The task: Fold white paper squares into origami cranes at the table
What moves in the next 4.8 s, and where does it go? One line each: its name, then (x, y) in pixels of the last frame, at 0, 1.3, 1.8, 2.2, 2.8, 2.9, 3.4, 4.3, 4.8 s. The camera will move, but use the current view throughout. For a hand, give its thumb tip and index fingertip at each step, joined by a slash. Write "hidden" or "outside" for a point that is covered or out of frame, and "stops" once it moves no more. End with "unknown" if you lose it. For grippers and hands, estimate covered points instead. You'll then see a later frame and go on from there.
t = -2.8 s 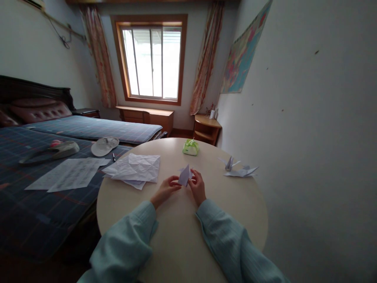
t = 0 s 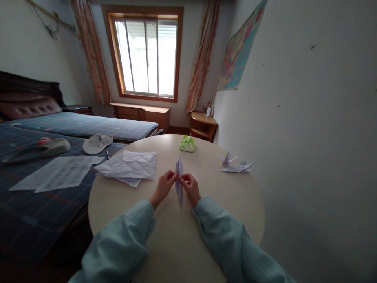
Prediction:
right hand: (179, 177)/(181, 178) (183, 176)/(182, 177) (185, 174)/(188, 176) (180, 177)/(185, 175) (181, 177)/(186, 175) (181, 177)/(186, 175) (181, 177)/(186, 175) (184, 175)/(185, 175) (187, 174)/(186, 174)

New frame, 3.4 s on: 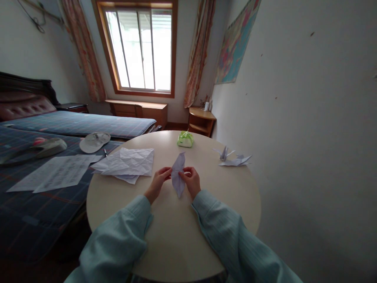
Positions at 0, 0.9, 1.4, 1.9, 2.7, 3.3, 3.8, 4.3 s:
left hand: (173, 170)/(174, 170) (172, 169)/(174, 169) (171, 169)/(172, 168) (175, 172)/(177, 170) (168, 170)/(169, 175) (177, 174)/(182, 175) (175, 174)/(180, 173) unknown

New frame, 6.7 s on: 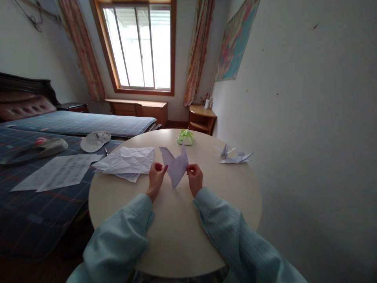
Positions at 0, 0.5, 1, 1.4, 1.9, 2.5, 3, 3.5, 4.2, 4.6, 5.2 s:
left hand: (168, 165)/(162, 167) (171, 164)/(173, 164) (173, 166)/(174, 163) (173, 166)/(174, 163) (175, 168)/(175, 165) stops
right hand: (188, 169)/(187, 169) (183, 169)/(182, 171) (185, 169)/(184, 169) (182, 169)/(180, 168) (180, 170)/(180, 169) stops

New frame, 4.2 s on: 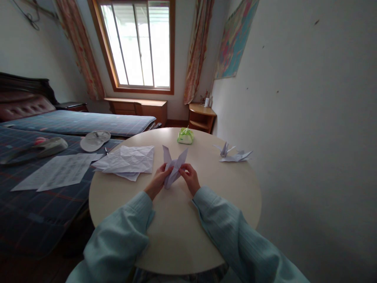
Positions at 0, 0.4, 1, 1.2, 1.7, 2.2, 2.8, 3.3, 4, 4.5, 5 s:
white origami paper: (174, 168) (174, 168) (173, 167) (173, 166) (174, 166) (174, 166) (174, 166) (175, 167) (178, 161) stops
left hand: (175, 167)/(175, 164) (176, 169)/(174, 166) (175, 168)/(173, 164) (175, 168)/(172, 164) (173, 165)/(170, 166) (172, 165)/(168, 166) (171, 166)/(169, 161) (167, 162)/(169, 163) (166, 161)/(168, 162) (168, 163)/(168, 163) (167, 163)/(164, 165)
right hand: (179, 170)/(180, 169) (177, 170)/(180, 169) (178, 170)/(180, 169) (182, 167)/(179, 169) (183, 167)/(183, 171) (184, 166)/(185, 172) (186, 167)/(185, 173) (188, 165)/(187, 172) (195, 163)/(192, 168) stops

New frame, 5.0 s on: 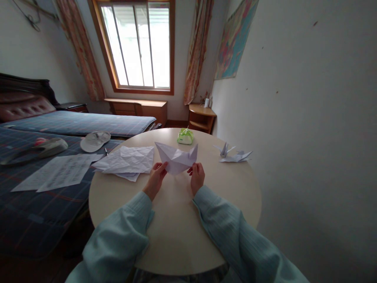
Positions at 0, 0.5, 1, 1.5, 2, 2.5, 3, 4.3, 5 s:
white origami paper: (177, 160) (178, 160) (174, 163) (170, 165) (169, 166) (169, 165) (171, 162) (174, 160) (174, 159)
left hand: (167, 163)/(164, 166) (165, 163)/(165, 163) (169, 165)/(170, 163) (168, 171)/(172, 164) (165, 170)/(170, 163) (163, 172)/(168, 164) (159, 166)/(163, 163) (170, 167)/(170, 164) (171, 165)/(170, 162)
right hand: (195, 163)/(192, 168) (195, 163)/(192, 168) (190, 164)/(188, 168) (183, 166)/(183, 162) (190, 163)/(183, 161) (187, 163)/(177, 165) (187, 163)/(186, 166) (187, 163)/(188, 162) (190, 164)/(191, 164)

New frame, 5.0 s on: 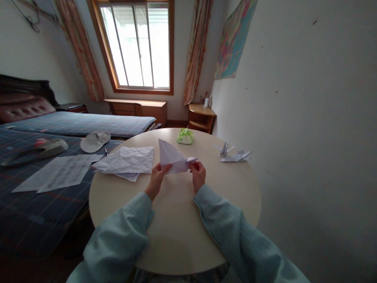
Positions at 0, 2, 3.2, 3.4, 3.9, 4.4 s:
white origami paper: (174, 159) (170, 161) (181, 160) (183, 160) (181, 158) (174, 160)
left hand: (171, 165)/(170, 162) (166, 163)/(166, 161) (157, 158)/(171, 158) (157, 162)/(173, 160) (171, 166)/(171, 166) (165, 165)/(168, 163)
right hand: (190, 163)/(191, 164) (185, 165)/(182, 163) (197, 160)/(195, 161) (199, 160)/(196, 162) (191, 162)/(187, 160) unknown

